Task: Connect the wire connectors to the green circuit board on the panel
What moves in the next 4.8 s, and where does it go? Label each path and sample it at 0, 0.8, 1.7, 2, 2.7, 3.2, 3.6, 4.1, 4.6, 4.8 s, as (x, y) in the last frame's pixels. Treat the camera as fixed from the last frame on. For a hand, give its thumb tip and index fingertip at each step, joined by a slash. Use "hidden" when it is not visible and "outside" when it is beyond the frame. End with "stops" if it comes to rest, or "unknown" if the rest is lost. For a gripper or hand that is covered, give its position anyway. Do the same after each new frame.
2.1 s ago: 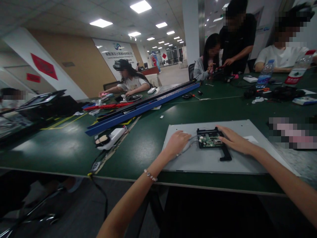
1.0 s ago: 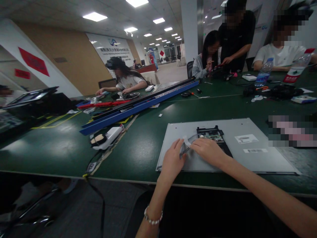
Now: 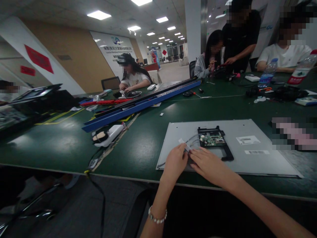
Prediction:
small white tape piece: (161, 114) (161, 114) (161, 114) (161, 114) (161, 114) (161, 114) (161, 114) (169, 112) (177, 109) (197, 118)
left hand: (184, 153)/(188, 147) (183, 151)/(188, 146) (189, 151)/(187, 146) (188, 151)/(184, 139) (191, 149)/(186, 141) (185, 148)/(187, 142) (159, 122)/(161, 118) (160, 114)/(161, 115) (172, 112)/(175, 112) (193, 120)/(196, 120)
right hand: (192, 164)/(188, 156) (194, 168)/(189, 157) (200, 165)/(193, 155) (201, 163)/(194, 153) (203, 162)/(196, 153) (203, 162)/(197, 154) (203, 162)/(197, 155) (200, 163)/(193, 155) (203, 156)/(196, 146) (212, 141)/(208, 128)

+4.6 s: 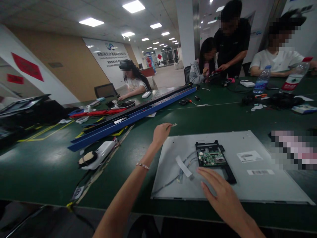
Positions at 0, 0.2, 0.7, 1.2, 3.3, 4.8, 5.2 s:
grey metal display panel: (223, 165) (223, 165) (223, 165) (223, 165) (218, 164) (163, 161) (164, 162)
green circuit board in black bracket: (211, 157) (211, 157) (211, 157) (215, 156) (213, 162) (213, 162) (160, 157)
small white tape piece: (174, 125) (196, 138) (214, 154) hidden hidden hidden hidden
left hand: (170, 127)/(173, 126) (192, 139)/(196, 138) (209, 156)/(214, 155) (213, 161)/(207, 144) (237, 208)/(237, 190) (194, 190)/(197, 176) (170, 168)/(164, 153)
right hand: (206, 184)/(197, 171) (215, 168)/(210, 152) (221, 158)/(216, 154) (217, 140)/(217, 142) (267, 173)/(258, 157) (194, 183)/(190, 164) (191, 185)/(192, 163)

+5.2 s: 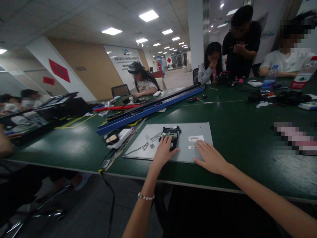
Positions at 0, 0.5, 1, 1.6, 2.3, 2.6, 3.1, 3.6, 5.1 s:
grey metal display panel: (172, 141) (170, 141) (170, 141) (170, 141) (170, 141) (170, 141) (177, 143) (182, 145) (216, 155)
green circuit board in black bracket: (169, 137) (165, 131) (166, 127) stops
long white tape strip: (149, 141) (149, 141) (155, 129) (159, 120) stops
grey wires with white connectors: (146, 144) (146, 144) (151, 133) (149, 135) (147, 137) stops
left hand: (177, 148)/(172, 136) (173, 139)/(167, 130) (146, 138)/(148, 139) (159, 121)/(162, 120) (167, 122)/(169, 120) (162, 123)/(163, 119) (146, 133)/(144, 131) (147, 132)/(146, 131) (171, 122)/(169, 118)
right hand: (194, 160)/(195, 145) (194, 159)/(196, 144) (194, 159)/(195, 145) (193, 159)/(195, 145) (192, 158)/(194, 144) (192, 158)/(194, 144) (200, 163)/(201, 147) (222, 148)/(222, 138) (254, 166)/(252, 152)

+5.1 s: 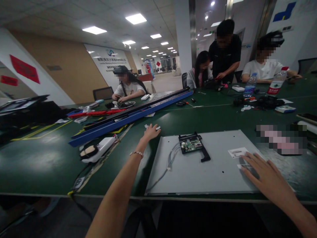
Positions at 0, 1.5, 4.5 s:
small white tape piece: (158, 128) hidden (152, 132)
left hand: (161, 130)/(158, 125) (156, 132)/(155, 131) unknown

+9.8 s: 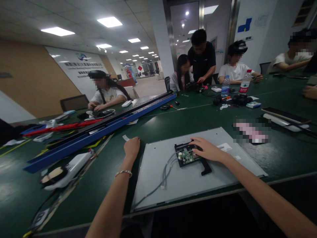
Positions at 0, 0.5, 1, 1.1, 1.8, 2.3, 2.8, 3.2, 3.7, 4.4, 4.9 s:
green circuit board in black bracket: (188, 155) (187, 155) (188, 156) (191, 157) (191, 157) (193, 155) (190, 158) (192, 158) stops
left hand: (139, 139)/(138, 141) (140, 138)/(139, 134) (182, 139)/(188, 136) (188, 142)/(195, 137) (191, 144)/(195, 135) (189, 155)/(184, 140) (188, 171)/(179, 152) (189, 172)/(184, 154) (190, 172)/(185, 155) (190, 173)/(185, 155) (187, 172)/(180, 151)
right hand: (193, 151)/(188, 145) (194, 151)/(189, 146) (194, 149)/(189, 140) (194, 146)/(191, 137) (195, 143)/(193, 143) (198, 140)/(195, 140) (199, 138)/(196, 138) (194, 142)/(191, 142) (196, 146)/(193, 147) stops

